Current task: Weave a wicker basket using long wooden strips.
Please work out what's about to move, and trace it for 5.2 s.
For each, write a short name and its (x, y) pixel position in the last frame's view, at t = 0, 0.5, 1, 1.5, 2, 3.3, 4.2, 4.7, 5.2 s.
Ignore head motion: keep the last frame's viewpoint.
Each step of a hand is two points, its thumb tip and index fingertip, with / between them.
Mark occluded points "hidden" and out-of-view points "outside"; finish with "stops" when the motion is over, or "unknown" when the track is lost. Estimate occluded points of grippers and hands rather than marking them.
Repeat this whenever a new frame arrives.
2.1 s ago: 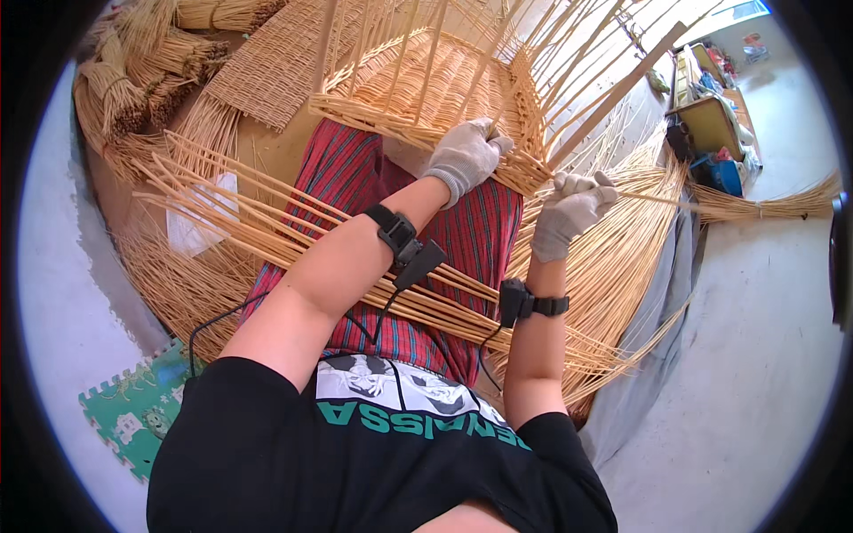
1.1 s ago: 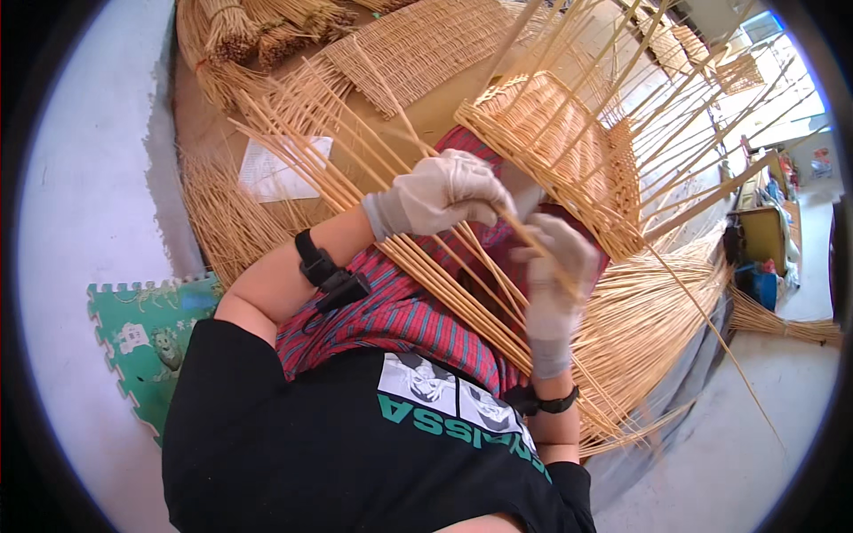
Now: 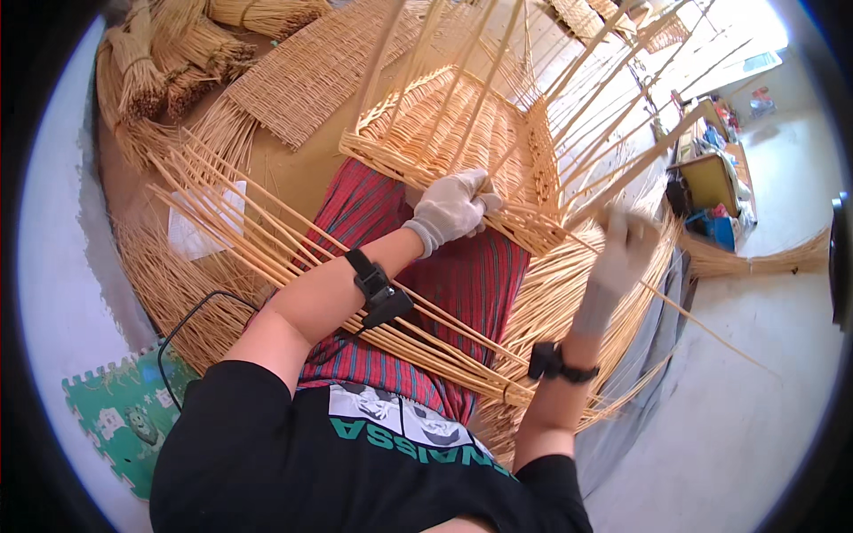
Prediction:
wicker basket with upright stakes: (460, 140) (458, 141) (471, 148) (468, 141) (468, 137) (442, 140) (490, 158) (470, 142) (473, 155)
bunch of long wicker strips: (400, 330) (400, 330) (400, 330) (400, 330) (400, 330) (400, 330) (400, 330) (400, 330) (449, 375)
long wicker strip: (586, 213) (582, 199) (641, 267) (606, 195) (594, 239) (659, 296) stops
left hand: (494, 204)/(493, 203) (502, 193)/(491, 199) (511, 185)/(495, 187) (553, 203)/(539, 197) (508, 223)/(538, 197) (518, 221)/(539, 193) (467, 157)/(516, 106) (437, 206)/(482, 173) (386, 350)/(376, 336)
right hand: (611, 207)/(617, 206) (621, 218)/(608, 199) (602, 250)/(597, 242) (603, 170)/(638, 144) (547, 234)/(575, 213) (532, 227)/(546, 204) (474, 210)/(510, 191) (499, 389)/(490, 367) (423, 363)/(427, 353)

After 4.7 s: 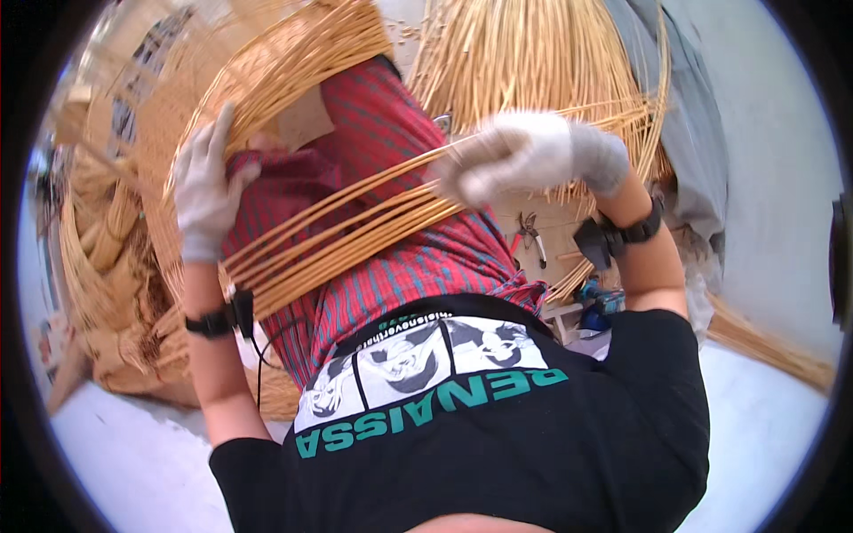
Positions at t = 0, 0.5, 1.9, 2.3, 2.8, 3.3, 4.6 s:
wicker basket with upright stakes: (240, 80) (257, 76) stops
bunch of long wicker strips: (367, 229) (433, 243) (400, 234) (384, 250) (385, 243) stops
small tape measure: hidden (432, 125) (537, 239) (556, 171) hidden hidden hidden
left hand: (241, 152)/(217, 102) (358, 274)/(351, 269) (362, 244)/(364, 224) (370, 240)/(381, 198) (78, 169)/(80, 150) unknown
right hand: (463, 201)/(443, 187) (469, 221)/(466, 210) (525, 231)/(517, 219) (535, 208)/(509, 171) outside unknown

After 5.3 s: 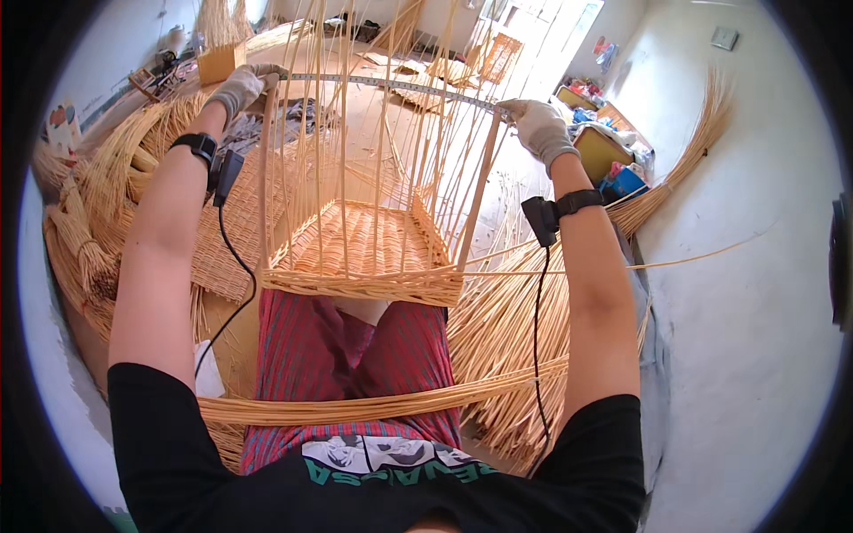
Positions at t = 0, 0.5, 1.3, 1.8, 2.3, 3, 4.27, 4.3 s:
wicker basket with upright stakes: (363, 243) (363, 243) (376, 250) (369, 246) (396, 248) (353, 261) stops
bunch of long wicker strips: (386, 406) (386, 406) (386, 406) (386, 406) (386, 406) (386, 406) (307, 396) (306, 396)
small tape measure: (510, 115) (433, 341) (425, 424) stops
long wicker strip: (513, 248) (513, 248) (517, 293) (341, 269) (436, 200) hidden hidden hidden
left hand: (280, 76)/(283, 73) (312, 194)/(309, 171) (448, 303)/(455, 250) (412, 250)/(409, 238) (461, 164)/(450, 160) (293, 333)/(298, 328) (241, 342)/(236, 339) (242, 343)/(236, 340)
right hand: (512, 114)/(500, 107) (419, 350)/(420, 321) (516, 287)/(531, 285) (451, 231)/(452, 236) (437, 255)/(458, 260) (439, 252)/(476, 233) (364, 361)/(360, 351) (364, 362)/(360, 352)

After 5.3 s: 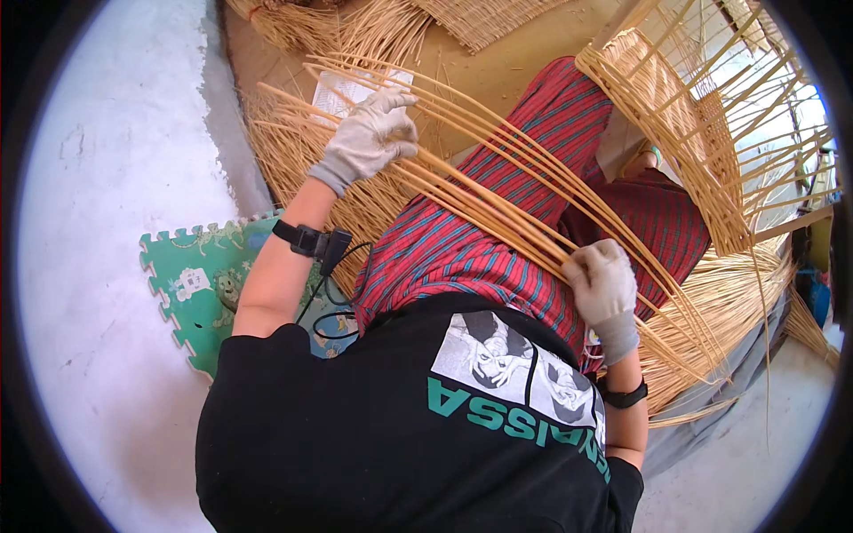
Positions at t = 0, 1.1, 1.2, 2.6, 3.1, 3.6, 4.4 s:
wicker basket with upright stakes: (673, 120) (673, 120) (673, 120) (684, 107) (672, 101) (669, 97) (689, 109)
bunch of long wicker strips: (500, 207) (611, 249) stops
long wicker strip: (493, 197) (684, 148) (718, 163) (771, 273) (804, 173) (807, 238) (805, 231)
left hand: (411, 151)/(409, 137) (422, 80)/(432, 73) (472, 77)/(482, 68) (687, 145)/(703, 113) (686, 141)/(672, 139) (690, 134)/(671, 136) (722, 195)/(705, 186)
right hand: (567, 268)/(574, 260) (706, 256)/(713, 251) (694, 249)/(702, 240) (759, 302)/(764, 305) (799, 147)/(799, 144) (771, 227)/(757, 221) (774, 203)/(779, 200)

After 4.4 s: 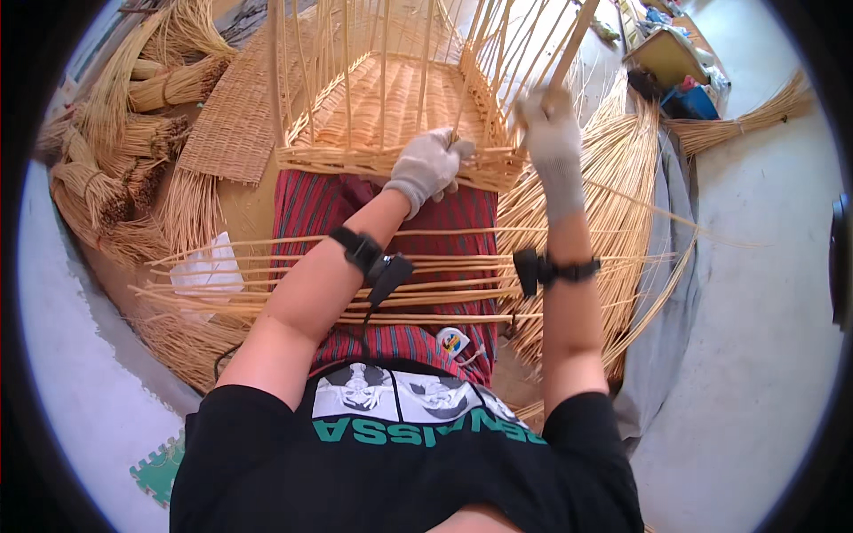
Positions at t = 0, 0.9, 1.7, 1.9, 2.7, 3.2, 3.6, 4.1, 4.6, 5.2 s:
wicker basket with upright stakes: (397, 109) (386, 122) (396, 111) (415, 99) outside outside (406, 73) (393, 128) (372, 130) (353, 133)
long wicker strip: (533, 100) (664, 191) stops
left hand: (473, 147)/(462, 151) (445, 177)/(452, 145) (340, 153)/(366, 121) (350, 140)/(372, 105) (373, 13)/outside (355, 32)/(353, 6) (364, 125)/(357, 96) (361, 176)/(383, 137) (422, 172)/(435, 150) (402, 197)/(407, 160)
right hand: (528, 100)/(534, 92) (443, 98)/(441, 98) (416, 162)/(428, 121) (435, 145)/(431, 109) (409, 5)/outside (387, 20)/outside (398, 126)/(429, 88) (404, 158)/(431, 155) (444, 109)/(444, 99) (442, 124)/(458, 94)

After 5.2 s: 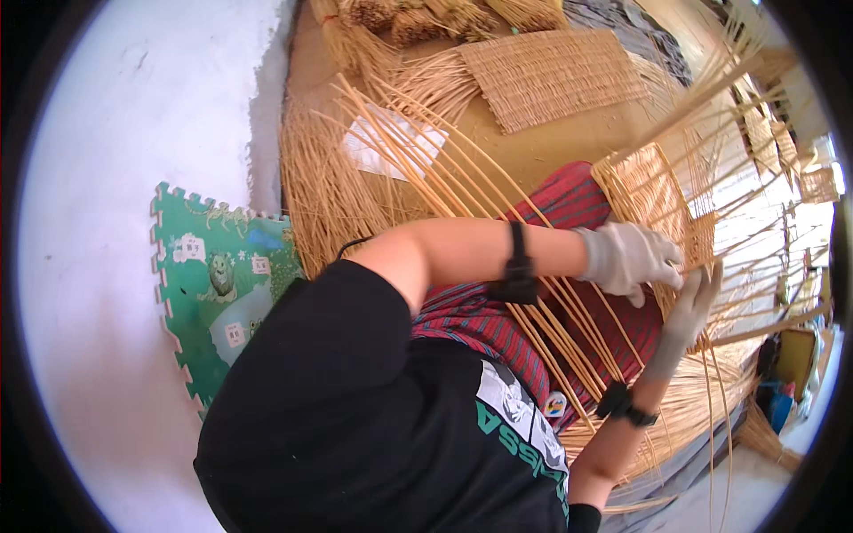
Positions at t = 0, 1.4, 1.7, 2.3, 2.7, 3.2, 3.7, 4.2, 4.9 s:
wicker basket with upright stakes: (660, 213) (678, 221) (665, 216) (668, 214) (670, 213) (679, 228) (677, 216) (686, 227) (659, 231)
long wicker strip: hidden (703, 391) (705, 382) (731, 206) (749, 348) (714, 349) (755, 241) (745, 393) (754, 345)
left hand: (645, 289)/(671, 272) (629, 235)/(640, 223) (646, 238)/(658, 208) (661, 234)/(651, 236) (671, 241)/(652, 235) (670, 232)/(652, 225) (684, 269)/(673, 270) (710, 262)/(713, 234) (711, 308)/(702, 295)
right hand: (697, 271)/(717, 261) (710, 419)/(711, 419) (708, 392)/(713, 390) (736, 216)/(755, 194) (713, 328)/(711, 312) (713, 337)/(725, 346) (742, 242)/(759, 230) (732, 351)/(733, 344) (747, 357)/(753, 358)

